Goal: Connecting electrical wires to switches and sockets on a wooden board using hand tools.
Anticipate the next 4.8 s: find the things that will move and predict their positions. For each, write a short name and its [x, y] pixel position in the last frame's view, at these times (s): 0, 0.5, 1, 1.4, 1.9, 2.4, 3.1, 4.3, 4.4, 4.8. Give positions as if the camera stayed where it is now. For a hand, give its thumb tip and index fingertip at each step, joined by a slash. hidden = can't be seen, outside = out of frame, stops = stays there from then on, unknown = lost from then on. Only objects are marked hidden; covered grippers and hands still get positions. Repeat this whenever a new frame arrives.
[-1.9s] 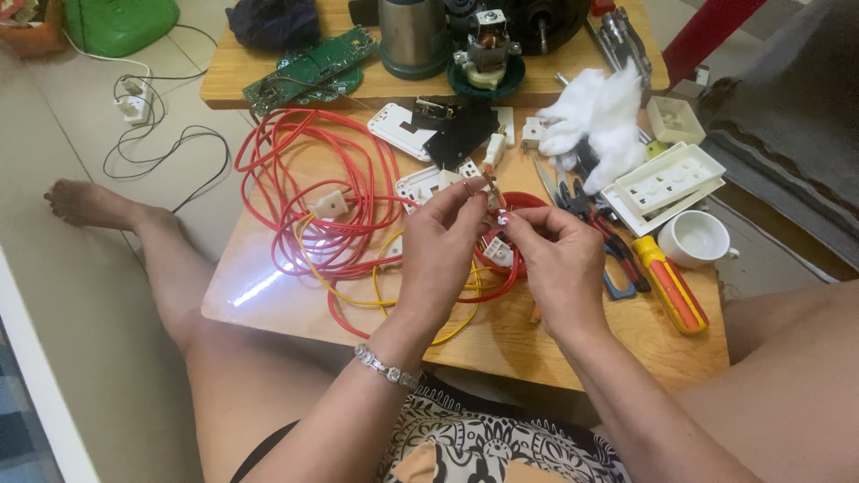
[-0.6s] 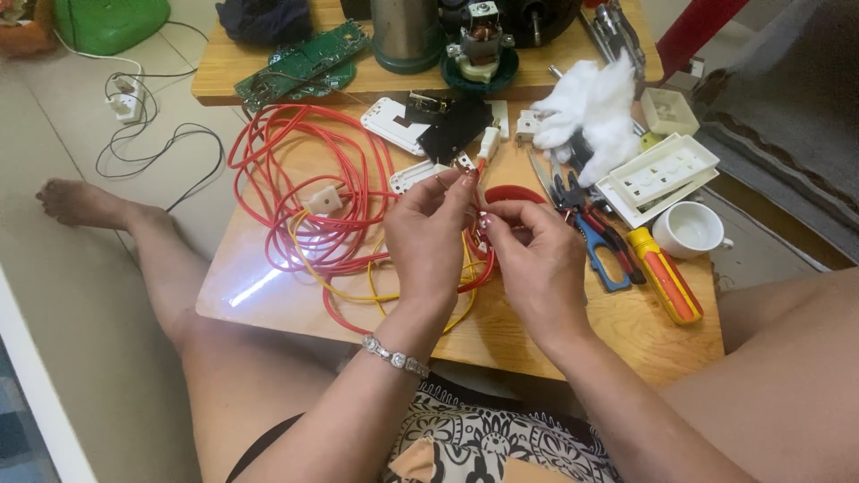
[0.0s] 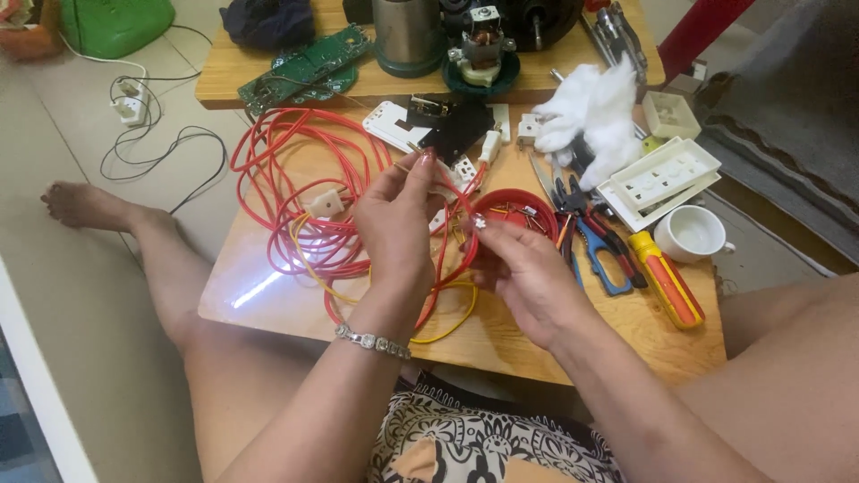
white two-pin plug body with red cord: [432, 164] [429, 163] [431, 167] [436, 175] [472, 196] [475, 197] [478, 195] stops
left hand: [427, 156]/[419, 156] [428, 157]/[417, 154] [427, 166]/[417, 161] [436, 167]/[425, 165] [466, 178]/[454, 173] [466, 183]/[452, 177] [476, 175]/[462, 170] [484, 185]/[475, 178] [484, 189]/[475, 179] [481, 182]/[470, 178]
right hand: [477, 227]/[467, 219] [482, 234]/[488, 221] [502, 208]/[500, 199] [473, 231]/[496, 198] [485, 225]/[484, 216] [481, 223]/[484, 225] [494, 214]/[493, 206] [485, 225]/[479, 217] [487, 222]/[483, 216] [481, 218]/[473, 218]

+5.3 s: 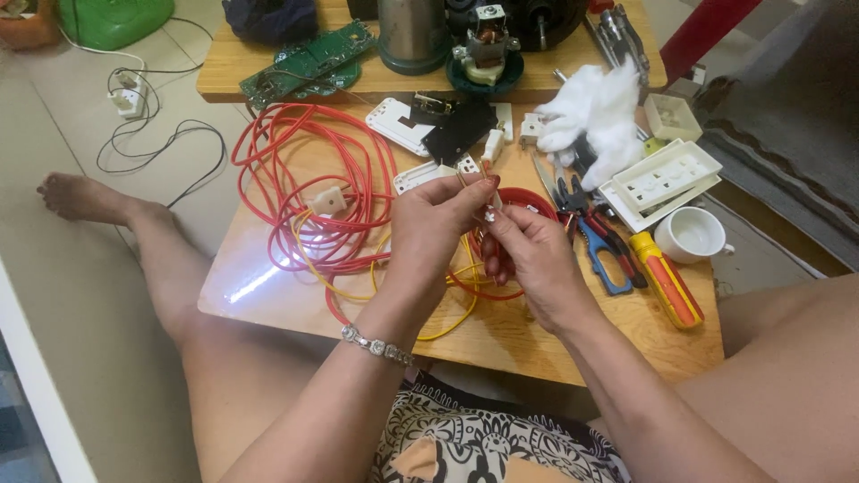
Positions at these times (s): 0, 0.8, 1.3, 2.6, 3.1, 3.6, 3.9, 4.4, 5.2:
white two-pin plug body with red cord: [493, 199] [492, 197] [472, 225] [459, 215] [443, 213] [447, 212] [447, 211] [459, 209] [477, 209]
white plug cover half: hidden hidden hidden hidden [502, 241] [499, 245] [499, 247] [514, 210] [495, 206]
left hand: [496, 186]/[483, 178] [486, 197]/[485, 181] [470, 213]/[470, 220] [469, 217]/[472, 220] [450, 209]/[453, 215] [454, 212]/[458, 217] [455, 214]/[458, 218] [470, 217]/[470, 221] [477, 225]/[486, 218]
right hand: [488, 212]/[480, 232] [493, 214]/[488, 240] [471, 229]/[466, 249] [460, 234]/[457, 237] [511, 245]/[515, 234] [486, 268]/[506, 239] [489, 274]/[495, 238] [516, 234]/[512, 206] [483, 226]/[501, 201]

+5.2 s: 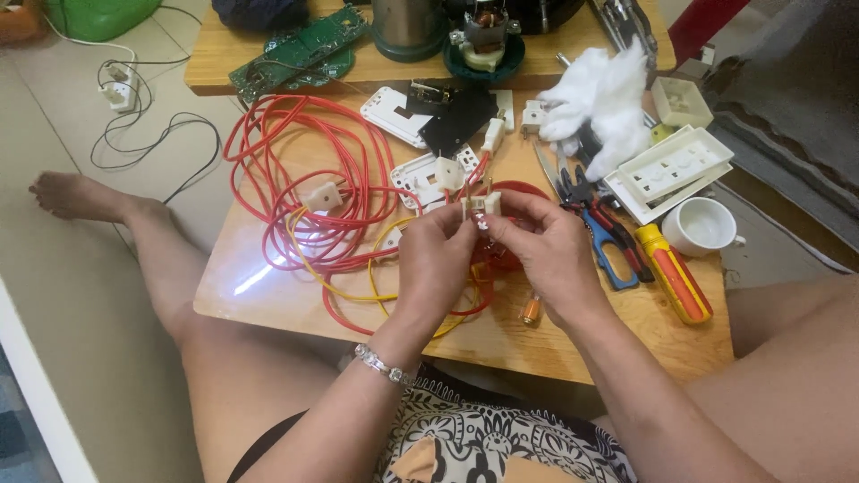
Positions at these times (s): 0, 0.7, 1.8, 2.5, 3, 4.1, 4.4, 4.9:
white two-pin plug body with red cord: [475, 207] [435, 211] [449, 211] [458, 213] [468, 215] [486, 199] [491, 200] [496, 203]
white plug cover half: [493, 204] [509, 233] [502, 247] stops
left hand: [475, 223]/[484, 215] [443, 211]/[443, 212] [459, 213]/[462, 217] [466, 219]/[466, 221] [476, 223]/[475, 220] [490, 236]/[471, 193] [491, 241]/[477, 187] [482, 226]/[491, 187]
right hand: [482, 224]/[500, 197] [498, 247]/[516, 222] [538, 221]/[538, 210] [546, 214]/[543, 211] [546, 221]/[534, 212] [485, 226]/[490, 211] [488, 224]/[494, 211] [492, 218]/[508, 198]

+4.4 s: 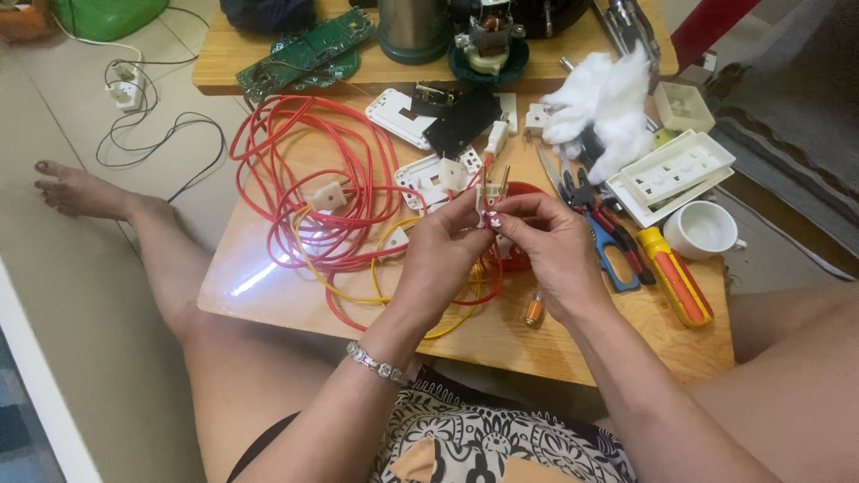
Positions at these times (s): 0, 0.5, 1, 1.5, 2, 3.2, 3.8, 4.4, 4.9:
white two-pin plug body with red cord: [493, 196] [498, 199] [495, 198] [488, 203] [492, 210] [485, 209] [476, 205] [466, 199] [497, 204]
white plug cover half: [505, 246] [505, 246] [505, 246] hidden hidden hidden [502, 236] [533, 201] [507, 213]
left hand: [492, 236]/[479, 183] [484, 221]/[492, 183] [489, 207]/[488, 186] [498, 203]/[484, 199] [500, 205]/[490, 207] [475, 196]/[472, 185] [473, 220]/[453, 187] [462, 208]/[452, 187] [472, 209]/[478, 188]
right hand: [490, 220]/[495, 208] [494, 214]/[509, 194] [487, 227]/[491, 208] [479, 229]/[476, 217] [481, 234]/[477, 225] [478, 229]/[468, 229] [513, 244]/[517, 213] [534, 204]/[541, 190] [510, 205]/[520, 193]

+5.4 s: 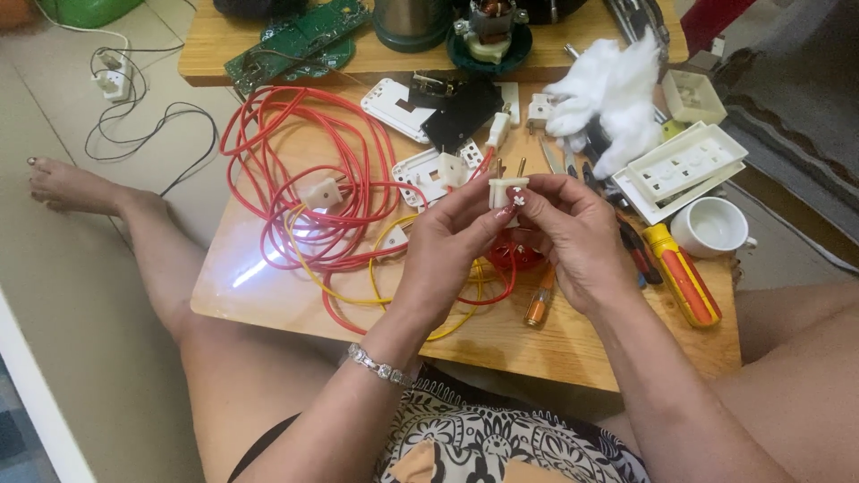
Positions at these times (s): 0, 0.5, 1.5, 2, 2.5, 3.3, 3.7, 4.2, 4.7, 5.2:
white two-pin plug body with red cord: [506, 192] [508, 192] [513, 197] [522, 196] [513, 205] [520, 189] [521, 186] [523, 183] [507, 194] [515, 197]
white plug cover half: [507, 195] [509, 195] [511, 201] [521, 200] [513, 207] [519, 193] [520, 191] [523, 185] [507, 194] [515, 197]
left hand: [510, 213]/[493, 172] [517, 210]/[505, 166] [522, 226]/[504, 168] [525, 223]/[511, 162] [521, 226]/[507, 176] [520, 217]/[511, 155] [519, 217]/[506, 148] [521, 210]/[509, 168] [506, 220]/[492, 193] [498, 216]/[506, 194]
right hand: [514, 187]/[520, 178] [518, 192]/[520, 175] [511, 200]/[515, 183] [524, 196]/[524, 185] [525, 179]/[518, 181] [523, 196]/[519, 177] [516, 193]/[518, 174] [549, 168]/[516, 174] [541, 174]/[531, 181] [528, 185]/[521, 188]

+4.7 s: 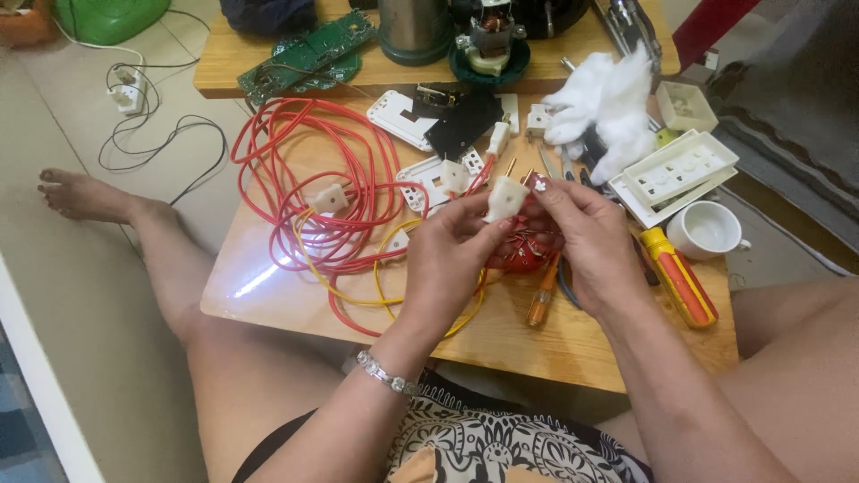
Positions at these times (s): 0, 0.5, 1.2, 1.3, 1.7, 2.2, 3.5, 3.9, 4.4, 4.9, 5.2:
white two-pin plug body with red cord: [506, 200] [513, 203] [507, 208] [499, 213] [485, 223] [484, 223] [495, 225] stops
white plug cover half: [506, 200] [513, 203] [507, 208] [499, 213] [485, 223] [484, 223] [495, 225] stops
left hand: [504, 225]/[491, 198] [497, 221]/[504, 199] [493, 229]/[490, 211] [487, 230]/[484, 221] [478, 239]/[473, 226] [475, 240]/[470, 230] [491, 243]/[486, 234] stops
right hand: [538, 180]/[529, 187] [526, 190]/[519, 193] [514, 208]/[520, 188] [513, 214]/[526, 189] [545, 256]/[546, 253] [540, 263]/[550, 266] [515, 227]/[522, 221] [510, 232]/[523, 222] [519, 220]/[524, 218] [510, 222]/[520, 220] [511, 227]/[521, 222]

